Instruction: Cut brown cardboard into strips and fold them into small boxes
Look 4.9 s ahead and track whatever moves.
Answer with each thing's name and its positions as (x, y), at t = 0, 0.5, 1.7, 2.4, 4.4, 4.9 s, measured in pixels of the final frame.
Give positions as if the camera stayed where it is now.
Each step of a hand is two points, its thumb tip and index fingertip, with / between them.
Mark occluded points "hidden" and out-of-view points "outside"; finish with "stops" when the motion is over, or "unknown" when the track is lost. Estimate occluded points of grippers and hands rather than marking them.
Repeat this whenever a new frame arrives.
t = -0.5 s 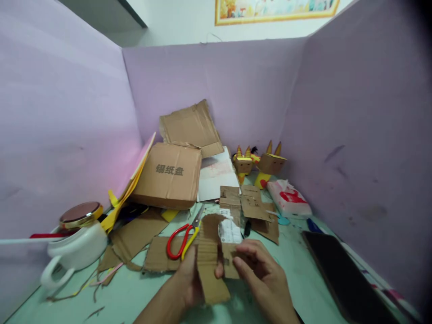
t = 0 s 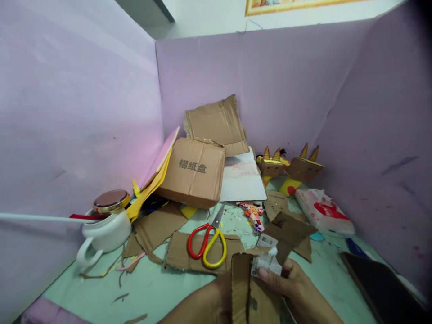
small plain cardboard strip: (241, 288) (276, 271) (226, 228) (226, 229) hidden hidden
cardboard strip with white label: (269, 261) (296, 245) (253, 209) (250, 205) stops
red and yellow scissors: (211, 238) (211, 238) (211, 238) (195, 228) (198, 232) (198, 232)
wide creased cardboard piece: (199, 253) (199, 253) (199, 253) (209, 247) hidden (250, 257)
right hand: (258, 269)/(246, 253) (286, 249)/(277, 243) (246, 216)/(246, 211) (224, 271)/(224, 250) (310, 255)/(293, 259) (298, 210)/(303, 207)

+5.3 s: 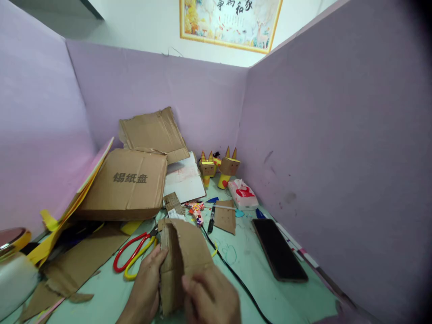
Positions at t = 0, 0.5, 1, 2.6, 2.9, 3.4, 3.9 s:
wide creased cardboard piece: (170, 267) (170, 257) (170, 246) hidden (193, 268) (187, 277) (179, 276)
long printed cardboard strip: (194, 255) (172, 265) (195, 254) hidden hidden hidden (196, 241)
left hand: (172, 245)/(172, 241) (177, 254)/(177, 243) (196, 237)/(199, 229) unknown
right hand: (191, 286)/(182, 290) (184, 287)/(185, 260) (202, 218)/(202, 215) (220, 211)/(206, 233) (199, 231)/(194, 222) (190, 240)/(186, 241) (199, 228)/(196, 224)

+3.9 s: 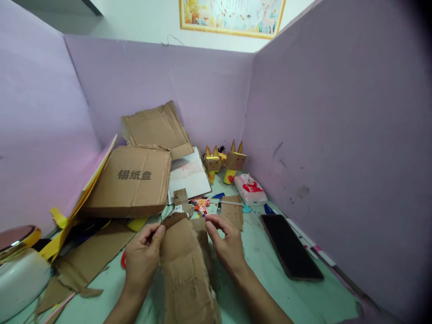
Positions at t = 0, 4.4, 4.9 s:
wide creased cardboard piece: (186, 273) (217, 304) (206, 322)
right hand: (205, 225)/(202, 220) (217, 284)/(207, 279) (215, 306)/(210, 312)

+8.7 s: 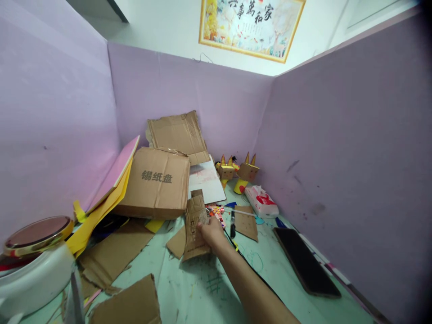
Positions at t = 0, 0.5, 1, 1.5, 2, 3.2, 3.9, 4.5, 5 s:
red and yellow scissors: hidden hidden (178, 250) (195, 232) (208, 241) (203, 238) (209, 241) (219, 245) (169, 221)
wide creased cardboard piece: hidden hidden (220, 266) (236, 230) (235, 229) (244, 263) (243, 258) (241, 266) (262, 275)
long printed cardboard strip: hidden (184, 226) (191, 226) (205, 226) stops

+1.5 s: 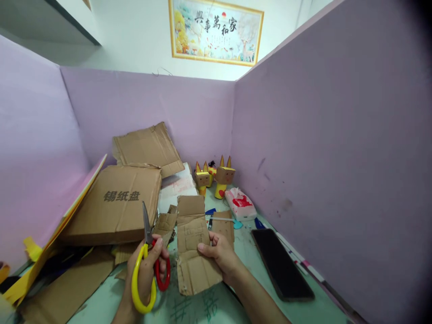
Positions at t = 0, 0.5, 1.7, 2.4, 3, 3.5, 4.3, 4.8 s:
red and yellow scissors: (149, 257) (165, 263) (155, 262) (164, 264) (174, 266) (113, 250) (125, 296) (150, 317)
wide creased cardboard piece: (195, 246) (196, 244) (197, 284) (202, 278) (196, 288) (212, 296) (191, 275) (194, 265)
left hand: (166, 238)/(162, 240) (185, 257)/(176, 248) (177, 260)/(171, 243) (181, 258)/(174, 246) (179, 268)/(183, 244) (134, 245)/(128, 235) (132, 270)/(152, 264) (173, 297)/(169, 281)
right hand: (196, 251)/(193, 239) (198, 247)/(197, 236) (193, 274)/(193, 284) (204, 251)/(203, 236) (192, 270)/(189, 254) (205, 276)/(193, 258) (203, 295)/(186, 297) (186, 295)/(185, 266)

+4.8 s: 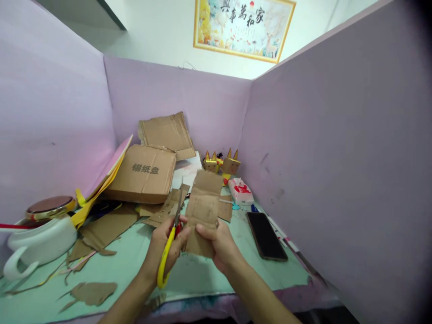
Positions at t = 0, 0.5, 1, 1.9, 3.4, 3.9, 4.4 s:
red and yellow scissors: (173, 236) (181, 228) (186, 222) (182, 225) (183, 234) (183, 232) (181, 231)
wide creased cardboard piece: (203, 213) (224, 183) (224, 186) (214, 192) (204, 208) (205, 212) (198, 215)
right hand: (198, 225)/(196, 214) (214, 189)/(221, 184) (212, 194)/(215, 189) (204, 201)/(207, 194) (204, 200)/(202, 196) (207, 197)/(203, 197) (201, 203)/(198, 199)

